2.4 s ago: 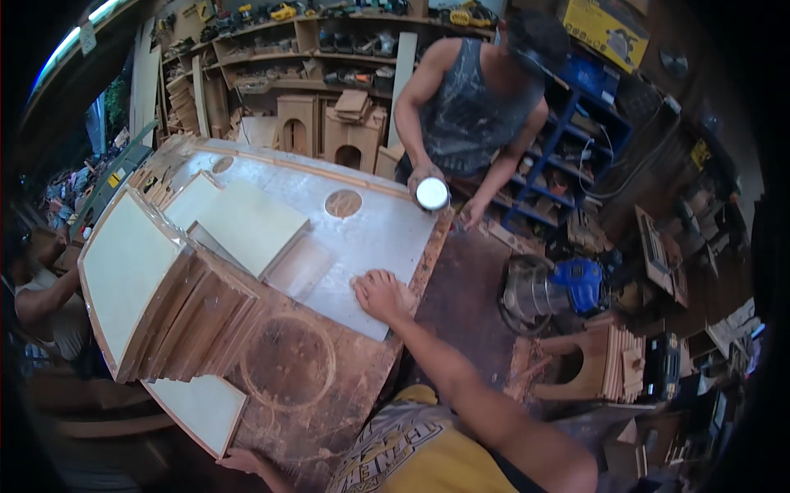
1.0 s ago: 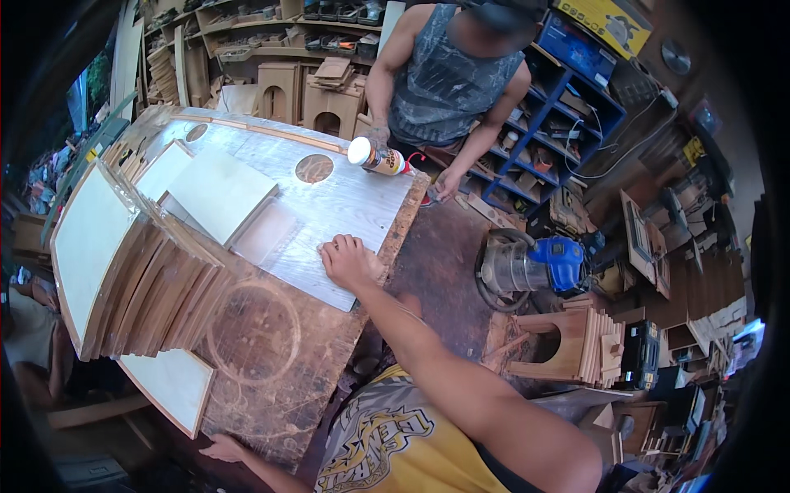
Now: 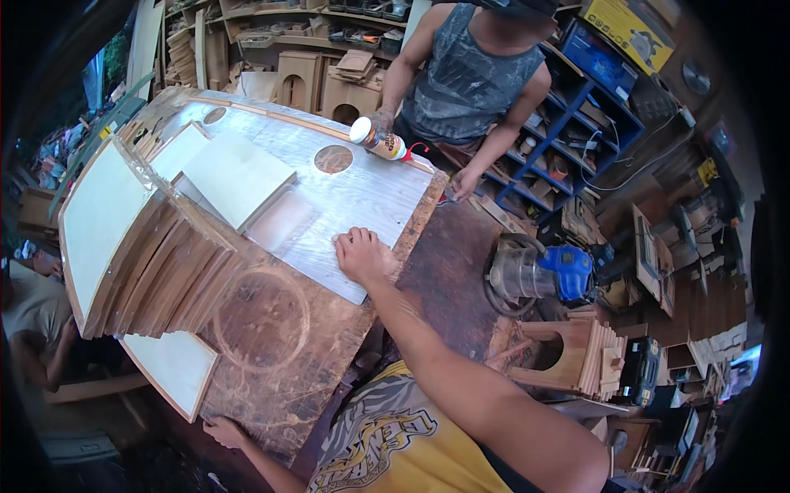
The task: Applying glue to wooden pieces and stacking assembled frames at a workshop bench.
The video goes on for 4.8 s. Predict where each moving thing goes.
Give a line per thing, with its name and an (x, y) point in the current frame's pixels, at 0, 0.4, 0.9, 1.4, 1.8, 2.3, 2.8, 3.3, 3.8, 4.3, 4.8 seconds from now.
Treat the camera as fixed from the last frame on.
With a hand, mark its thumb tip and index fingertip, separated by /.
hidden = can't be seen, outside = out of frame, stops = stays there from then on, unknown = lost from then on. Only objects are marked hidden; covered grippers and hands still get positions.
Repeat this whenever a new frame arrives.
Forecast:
left hand: (208, 418)/(204, 420) (221, 422)/(211, 427) (336, 413)/(332, 413) (351, 410)/(346, 418) (308, 442)/(305, 442) (299, 443)/(292, 439) (291, 429)/(288, 429) (289, 431)/(285, 430) (288, 432)/(283, 428) (279, 433)/(275, 430) (256, 442)/(250, 439)

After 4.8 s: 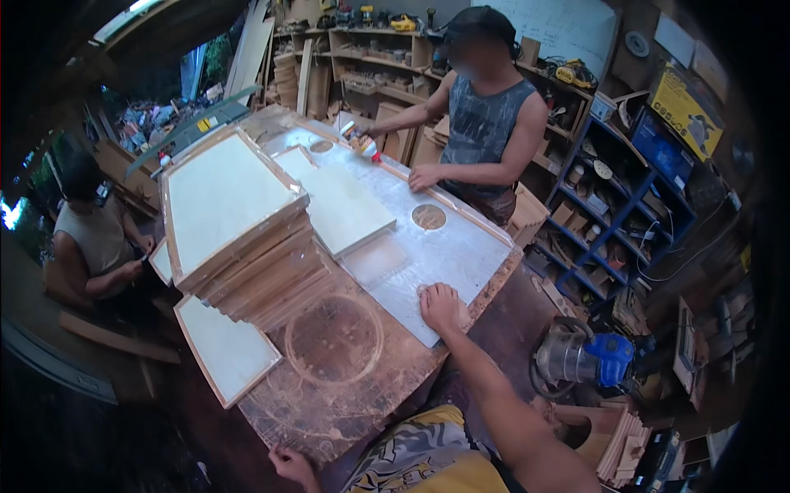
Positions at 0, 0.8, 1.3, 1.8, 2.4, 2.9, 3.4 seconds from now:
left hand: (282, 448)/(276, 444) (270, 450)/(281, 460) (275, 455)/(280, 468) (277, 454)/(281, 466) (277, 469)/(283, 478) (271, 469)/(286, 475) (267, 458)/(283, 469)
right hand: (422, 293)/(426, 289) (449, 338)/(456, 344) (454, 343)/(458, 360) (458, 352)/(456, 370) (463, 380)/(460, 391) (464, 387)/(464, 394) (466, 409)/(467, 412)

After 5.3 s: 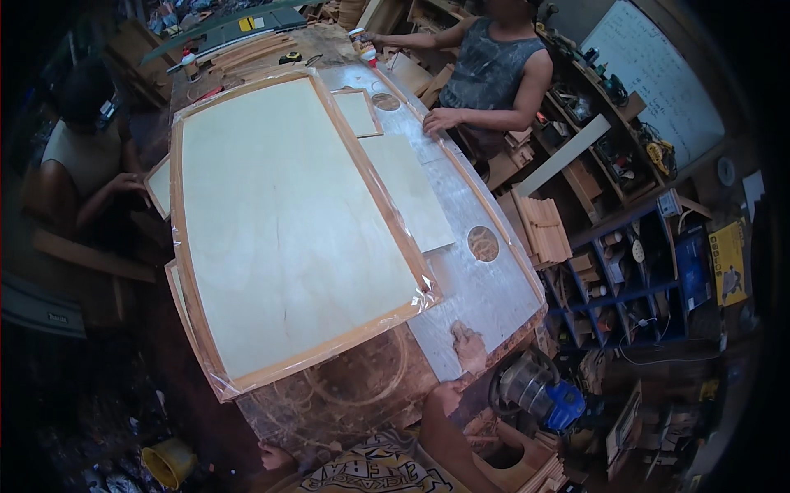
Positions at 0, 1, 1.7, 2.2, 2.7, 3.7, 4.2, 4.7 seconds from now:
left hand: (263, 434)/(271, 443) (258, 439)/(264, 443) (262, 436)/(270, 447) (262, 440)/(269, 450) (260, 434)/(266, 440) (263, 429)/(252, 424) (266, 433)/(252, 426) (265, 436)/(258, 431)
right hand: (463, 379)/(453, 392) (464, 379)/(454, 391) (468, 377)/(457, 391) (466, 376)/(458, 391) (463, 367)/(457, 381) (436, 376)/(429, 375) (438, 372)/(430, 381) (447, 403)/(442, 403)

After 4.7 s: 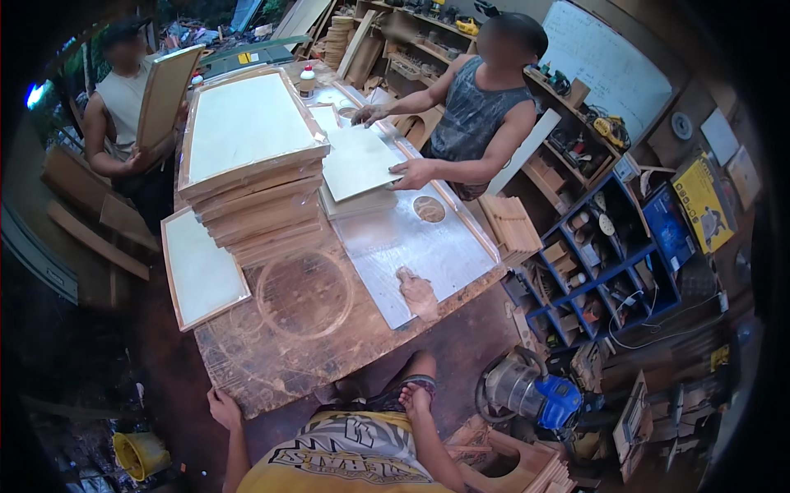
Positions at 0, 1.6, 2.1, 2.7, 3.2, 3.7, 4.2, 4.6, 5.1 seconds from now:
small wood-framed plywood panel with taped corners: (202, 267) (190, 363) (210, 372) (256, 392) (296, 426) (219, 384) (220, 371) (221, 354) (218, 351)
small beige rag: (417, 296) (417, 296) (402, 283) (413, 292) (408, 290) (398, 279) (154, 309) (162, 280) (221, 291)
left hand: (219, 388)/(214, 384) (182, 435)/(187, 421) (197, 433)/(183, 423) (225, 486)/(203, 466) outside/(189, 465) (164, 401)/(101, 346) (158, 351)/(109, 310) (158, 331)/(117, 287) (160, 329)/(120, 282)
right hand: (412, 379)/(407, 379) (429, 290)/(438, 295) (400, 273)/(411, 259) (404, 283)/(404, 279) (395, 284)/(398, 280) (388, 277)/(387, 270) (154, 316)/(152, 305) (163, 288)/(166, 280) (220, 295)/(223, 289)

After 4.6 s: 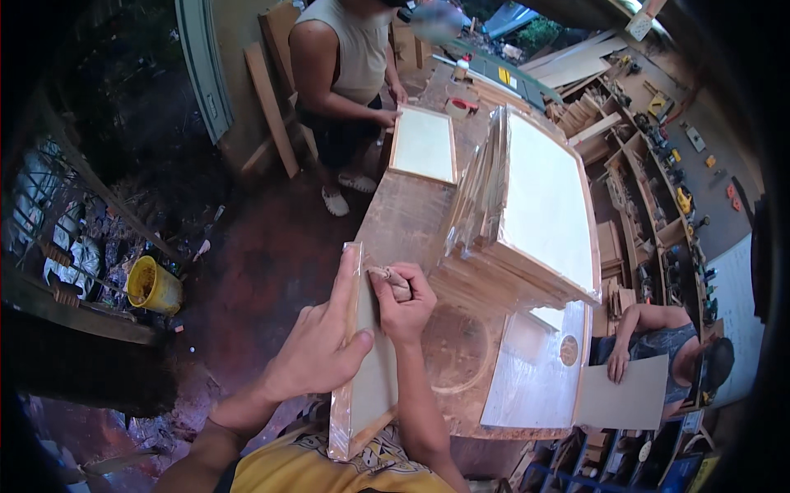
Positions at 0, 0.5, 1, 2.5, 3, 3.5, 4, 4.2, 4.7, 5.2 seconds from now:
small wood-framed plywood panel with taped corners: (370, 364) (382, 356) (414, 354) (408, 370) (424, 364) (411, 369) (413, 362) (423, 358) (446, 352) (450, 342)
small beige rag: (393, 280) (404, 306) (413, 309) (411, 393) (426, 429) (428, 445) (419, 437) (422, 447) (432, 449) (383, 391)
left hand: (364, 337)/(341, 248) (367, 336)/(352, 249) (389, 332)/(354, 246) (399, 309)/(389, 258) (417, 318)/(391, 236) (406, 305)/(380, 230) (415, 299)/(379, 221) (430, 305)/(399, 223) (448, 308)/(431, 222) (447, 279)/(438, 233)
right hand: (374, 274)/(384, 272) (395, 300)/(400, 296) (412, 308)/(417, 303) (416, 394)/(411, 386) (431, 428)/(427, 419) (443, 437)/(439, 431) (437, 435)/(431, 434) (440, 436)/(437, 435) (448, 442)/(450, 439) (411, 386)/(421, 382)

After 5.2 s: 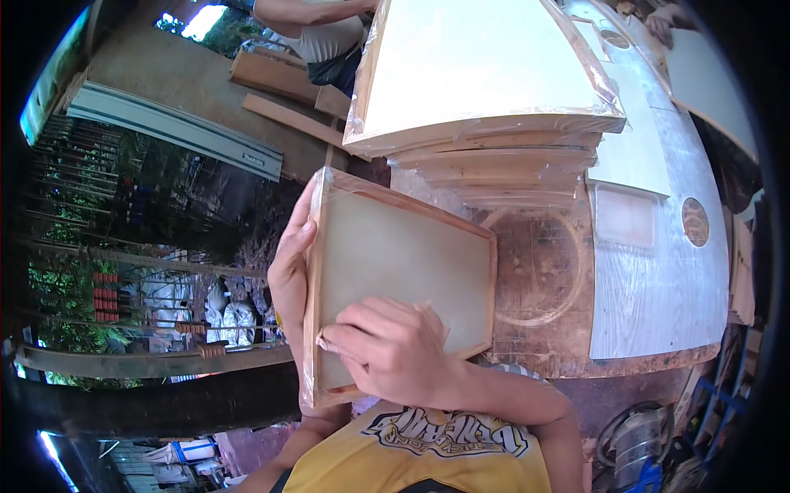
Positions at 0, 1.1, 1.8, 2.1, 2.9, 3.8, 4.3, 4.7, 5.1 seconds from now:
small wood-framed plywood panel with taped corners: (401, 277) (397, 309) (398, 322) (399, 311) (409, 304) (410, 306) (413, 291) (412, 293) (428, 287)
small beige rag: (333, 346) (376, 212) (388, 224) (384, 223) (493, 246) (531, 250) (535, 248) (536, 250) (535, 243)
left hand: (315, 220)/(323, 173) (336, 275)/(327, 188) (336, 288)/(317, 201) (344, 288)/(316, 202) (324, 234)/(309, 192) (307, 208)/(340, 216) (331, 194)/(362, 209) (334, 192)/(369, 203) (354, 174)/(389, 185)
right hand: (337, 340)/(334, 334) (386, 216)/(390, 219) (389, 223)/(404, 227) (385, 224)/(393, 225) (492, 243)/(492, 235) (520, 265)/(523, 251) (528, 258)/(534, 248) stops

